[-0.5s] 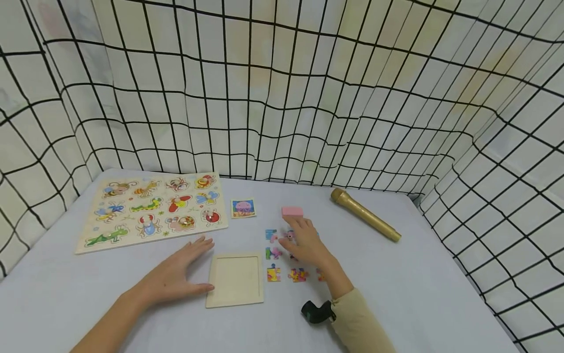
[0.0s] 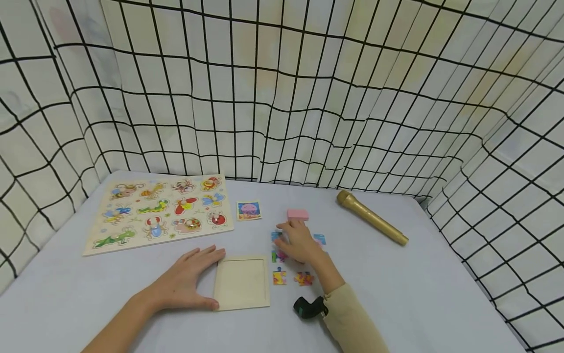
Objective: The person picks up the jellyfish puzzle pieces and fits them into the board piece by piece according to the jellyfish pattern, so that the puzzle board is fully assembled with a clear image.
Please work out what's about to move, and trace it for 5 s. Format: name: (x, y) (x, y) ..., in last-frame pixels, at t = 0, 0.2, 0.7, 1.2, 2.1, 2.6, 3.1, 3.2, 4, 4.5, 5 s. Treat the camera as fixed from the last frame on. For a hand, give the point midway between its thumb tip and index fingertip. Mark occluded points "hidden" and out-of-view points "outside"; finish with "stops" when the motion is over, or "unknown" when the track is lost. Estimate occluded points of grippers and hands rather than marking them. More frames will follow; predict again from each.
blue and pink corner puzzle piece: (276, 237) (276, 237) (276, 237) (276, 237) (272, 236) (255, 246) (241, 258) (238, 259) (227, 266) stops
right hand: (265, 233) (266, 236) (266, 237) (267, 237) (264, 232) (248, 240) (236, 252) (234, 254) (222, 260) stops

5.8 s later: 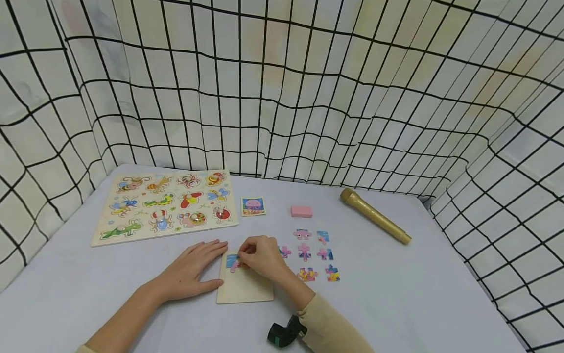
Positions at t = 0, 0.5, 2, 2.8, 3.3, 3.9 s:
right hand: (228, 253) (229, 252) (290, 226) (290, 231) (292, 231) (282, 232)

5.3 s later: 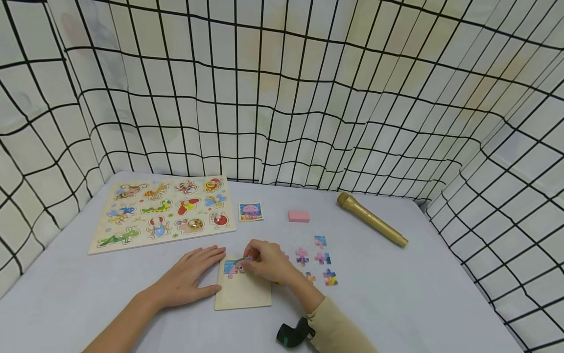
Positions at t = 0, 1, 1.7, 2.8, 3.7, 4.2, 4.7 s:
right hand: (234, 260) (234, 259) (235, 260) (251, 248) (297, 233) (310, 237) (310, 239)

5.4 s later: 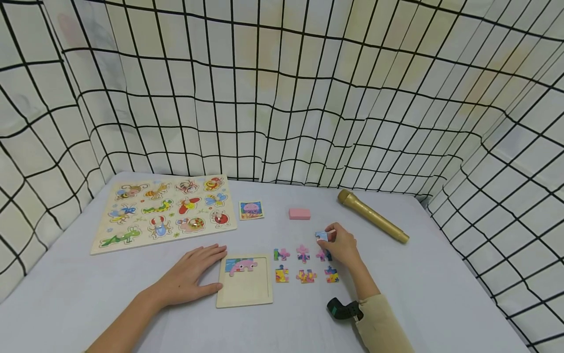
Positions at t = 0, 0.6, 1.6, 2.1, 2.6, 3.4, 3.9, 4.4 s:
blue corner puzzle piece with pink tab: (322, 236) (315, 237) (289, 243) (277, 252) (263, 259) (259, 263) stops
right hand: (311, 236) (308, 230) (280, 237) (269, 247) (256, 255) stops

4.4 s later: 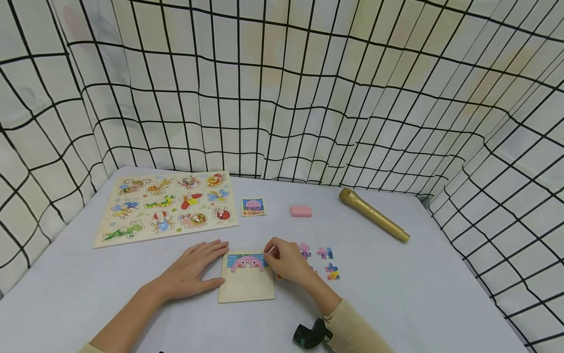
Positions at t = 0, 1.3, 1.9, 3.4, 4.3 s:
green and pink edge puzzle piece: (283, 251) (283, 251) (283, 251) (270, 251) (246, 262)
right hand: (254, 254) (273, 248) (272, 250) (261, 248) (239, 260)

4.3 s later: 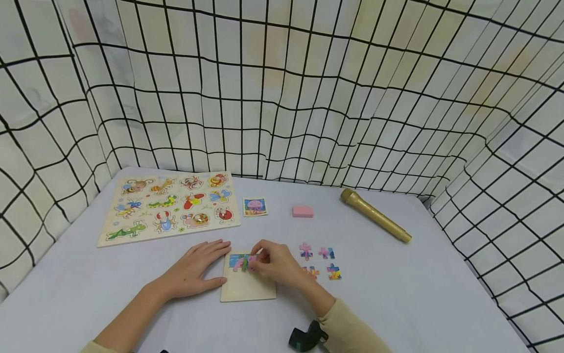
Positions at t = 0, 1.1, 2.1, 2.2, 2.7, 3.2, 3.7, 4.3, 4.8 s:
green and pink edge puzzle piece: (248, 262) (235, 269) (236, 273) stops
right hand: (241, 259) (227, 266) (226, 273) (226, 273) (227, 271) (229, 270) (232, 267) (253, 255) (278, 242)

